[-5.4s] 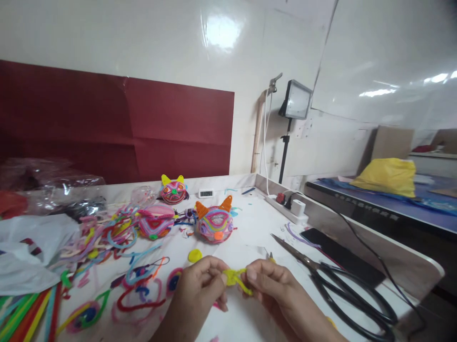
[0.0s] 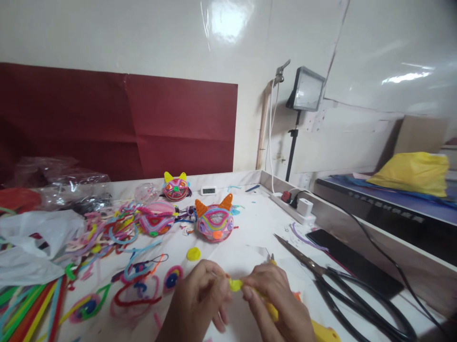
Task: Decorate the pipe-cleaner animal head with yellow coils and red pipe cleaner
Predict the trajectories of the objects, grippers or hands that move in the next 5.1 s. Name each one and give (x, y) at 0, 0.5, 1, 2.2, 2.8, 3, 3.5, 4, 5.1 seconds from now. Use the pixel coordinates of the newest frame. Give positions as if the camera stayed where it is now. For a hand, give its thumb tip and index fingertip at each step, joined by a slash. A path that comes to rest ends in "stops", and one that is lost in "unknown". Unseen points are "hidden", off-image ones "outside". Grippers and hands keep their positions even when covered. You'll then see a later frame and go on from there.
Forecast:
yellow pipe cleaner: (236, 285) (221, 290) (223, 280) (248, 273) (233, 314) (234, 320) (235, 304) (241, 310) (237, 294)
left hand: (230, 277)/(228, 287) (231, 297)/(228, 295) (231, 286)/(223, 276) (225, 280)/(231, 272) (230, 287)/(224, 316) (233, 292)/(226, 322) (232, 292)/(229, 323) (237, 309)/(235, 334) (232, 312)/(234, 312)
right hand: (247, 288)/(241, 291) (244, 291)/(241, 305) (242, 286)/(239, 301) (252, 268)/(244, 262) (248, 299)/(236, 297) (249, 301)/(237, 292) (251, 317)/(238, 290) (251, 305)/(246, 311) (251, 287)/(240, 296)

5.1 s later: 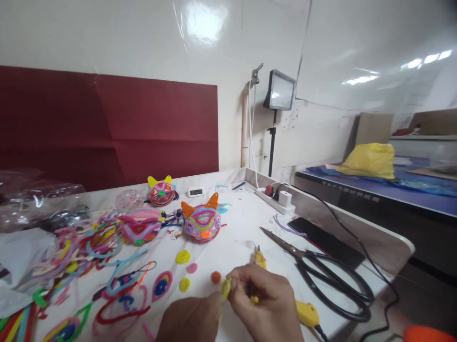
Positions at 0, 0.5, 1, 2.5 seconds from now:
yellow pipe cleaner: (226, 290) (229, 293) (234, 297) (231, 277)
right hand: (237, 281)/(228, 292) (258, 265)/(253, 275) (235, 289)/(229, 296) (273, 252)/(270, 265)

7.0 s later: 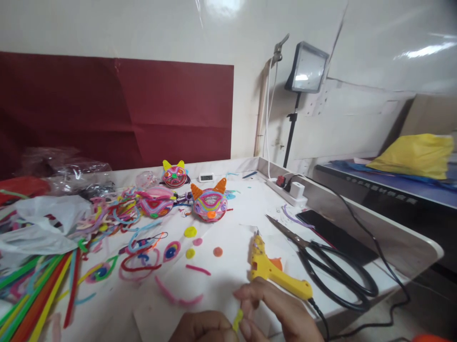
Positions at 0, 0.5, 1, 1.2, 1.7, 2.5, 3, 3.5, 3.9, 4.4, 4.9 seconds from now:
yellow pipe cleaner: hidden hidden (243, 313) (244, 314) (246, 295) (236, 292) (239, 289) (241, 282) (243, 285) (245, 278) (241, 273)

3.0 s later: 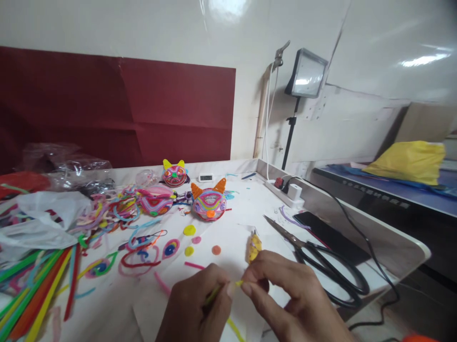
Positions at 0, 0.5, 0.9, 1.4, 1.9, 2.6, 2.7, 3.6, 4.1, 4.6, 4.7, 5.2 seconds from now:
yellow pipe cleaner: (237, 283) (239, 277) (241, 279) (243, 272) (240, 268) (239, 243) (238, 237) (214, 202) (218, 207) stops
left hand: (230, 282)/(228, 308) (234, 275)/(233, 301) (230, 277)/(229, 304) (236, 271)/(235, 294) (234, 269)/(234, 289) (231, 240)/(232, 253) (232, 234)/(232, 246) (210, 200)/(212, 208) (212, 204)/(215, 212) (213, 207)/(217, 214) stops
right hand: (247, 281)/(246, 300) (241, 280)/(237, 276) (248, 277)/(246, 293) (250, 270)/(251, 289) (246, 276)/(241, 263) (245, 240)/(246, 255) (243, 233)/(244, 246) (214, 202)/(213, 206) (219, 207)/(216, 212) (225, 207)/(223, 216) (224, 205)/(224, 214) (219, 203)/(218, 210)

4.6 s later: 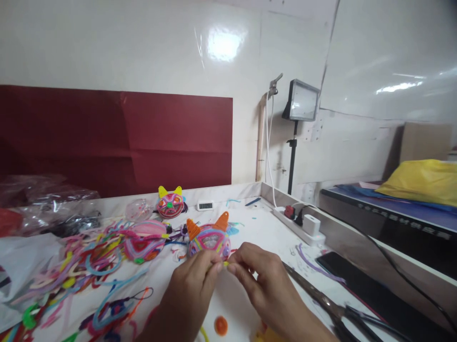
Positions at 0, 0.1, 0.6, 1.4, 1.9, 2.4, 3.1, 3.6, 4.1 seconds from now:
yellow pipe cleaner: (225, 264) (225, 263) (224, 264) (225, 268) (226, 264) (223, 267) (226, 324) hidden hidden
right hand: (231, 263)/(230, 277) (230, 261)/(231, 275) (223, 260)/(222, 267) (231, 265)/(226, 275) (227, 261)/(228, 271) (227, 266)/(217, 268) (244, 258)/(236, 236) unknown

